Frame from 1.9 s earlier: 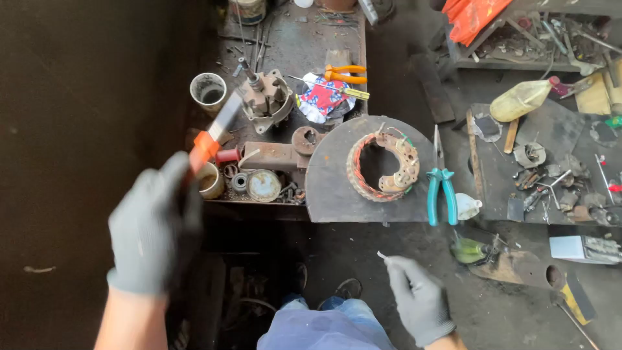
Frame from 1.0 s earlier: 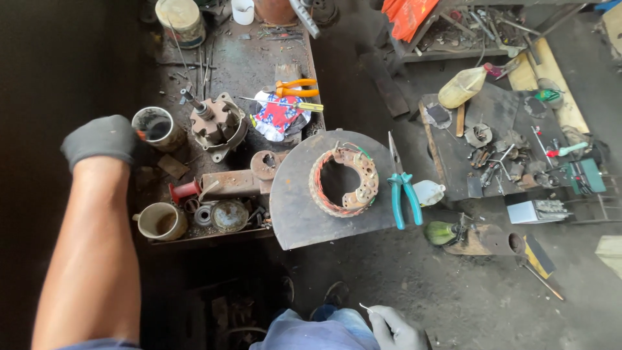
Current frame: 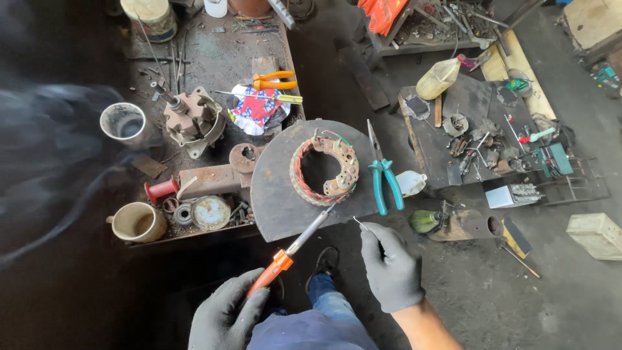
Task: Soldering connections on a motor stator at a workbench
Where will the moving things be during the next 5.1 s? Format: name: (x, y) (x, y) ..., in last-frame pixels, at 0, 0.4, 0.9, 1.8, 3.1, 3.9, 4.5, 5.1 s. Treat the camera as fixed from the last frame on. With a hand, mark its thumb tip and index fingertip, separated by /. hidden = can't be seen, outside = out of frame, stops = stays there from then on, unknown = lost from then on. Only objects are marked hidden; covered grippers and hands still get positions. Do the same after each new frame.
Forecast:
orange-handled soldering iron: (283, 260) (288, 255) (291, 252) (290, 250) (290, 249) (290, 249) (292, 245) (294, 243)
thin silver solder wire: (358, 222) (359, 216) (355, 213) (348, 201) (347, 202) (346, 199) stops
left hand: (264, 292)/(268, 272) (270, 287)/(271, 267) (273, 284)/(275, 265) (272, 283)/(267, 261) (272, 282)/(268, 261) (273, 285)/(267, 261) (272, 280)/(266, 255) (276, 279)/(269, 252)
right hand: (369, 232)/(364, 225) (369, 227)/(364, 220) (365, 222)/(360, 215) (357, 207)/(351, 205) (364, 207)/(361, 222) (357, 200)/(353, 199) (361, 197)/(357, 208) (360, 199)/(359, 208)

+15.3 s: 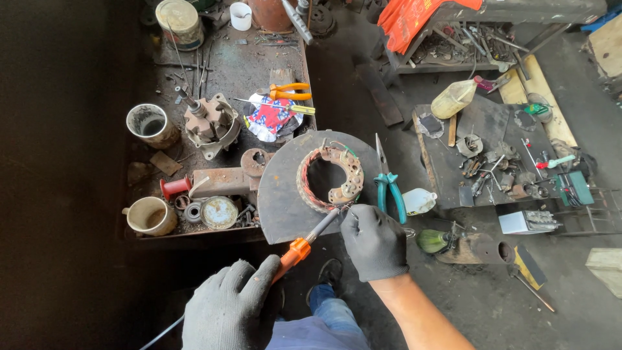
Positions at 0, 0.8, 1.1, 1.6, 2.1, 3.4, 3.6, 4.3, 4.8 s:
orange-handled soldering iron: (300, 248) (301, 248) (302, 248) (299, 254) (300, 259) (298, 260) (300, 261) (300, 260) (307, 264)
thin silver solder wire: (348, 207) (349, 208) (350, 208) (355, 217) (354, 220) (359, 224) (359, 224) (362, 225) (360, 217)
left hand: (263, 292)/(273, 256) (266, 295)/(273, 255) (272, 290)/(272, 257) (284, 288)/(270, 267) (281, 306)/(273, 271) (272, 315)/(274, 274) (272, 315)/(273, 273) (287, 300)/(275, 274) (293, 306)/(287, 282)
right hand: (360, 210)/(355, 220) (363, 212)/(357, 222) (364, 212)/(358, 220) (363, 223)/(360, 224) (361, 225)/(359, 226) (367, 228)/(363, 230) (366, 230)/(363, 230) (368, 230)/(366, 230) (366, 222)/(364, 222)

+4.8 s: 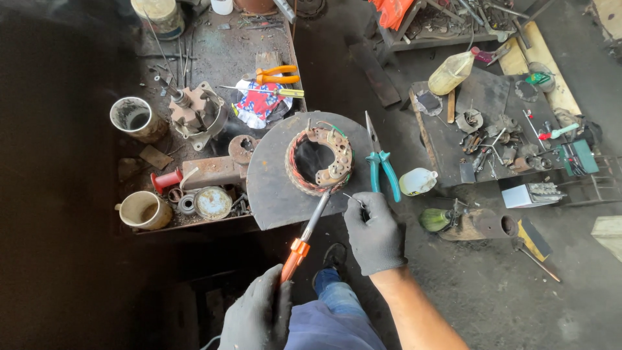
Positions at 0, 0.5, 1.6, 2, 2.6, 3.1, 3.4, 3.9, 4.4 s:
right hand: (356, 202)/(354, 202) (350, 197)/(349, 197) (346, 194)/(346, 200) (345, 194)/(346, 198) (343, 193)/(345, 199) (342, 192)/(344, 202) (342, 193)/(343, 202) (341, 191)/(344, 202) (359, 201)/(357, 208)

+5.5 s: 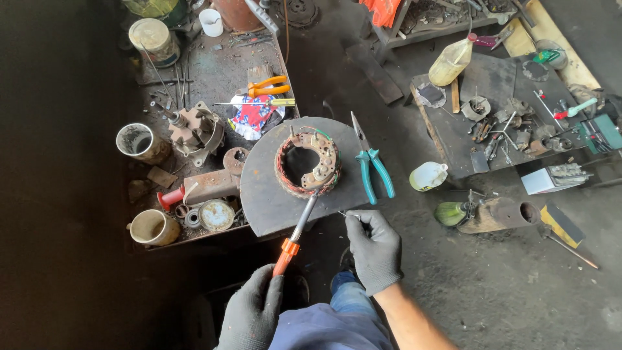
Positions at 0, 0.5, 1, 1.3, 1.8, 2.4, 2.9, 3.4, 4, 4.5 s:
thin silver solder wire: (343, 214) (327, 199) (332, 193) (332, 191) (331, 190) (331, 190) (352, 253) (370, 264) (400, 257) (402, 254)
left hand: (279, 280)/(280, 270) (270, 276)/(278, 271) (273, 278)/(276, 267) (274, 278)/(277, 268) (274, 278)/(276, 269) (274, 278)/(276, 268) (280, 275)/(279, 265) (280, 272)/(282, 261) (282, 269)/(280, 259) (286, 269)/(284, 262)
right hand: (351, 217)/(348, 218) (335, 201)/(332, 208) (332, 194)/(332, 204) (331, 191)/(332, 202) (331, 191)/(330, 200) (332, 192)/(330, 200) (358, 256)/(356, 259) (378, 267)/(373, 267) (409, 259)/(404, 259) (411, 255)/(405, 256)

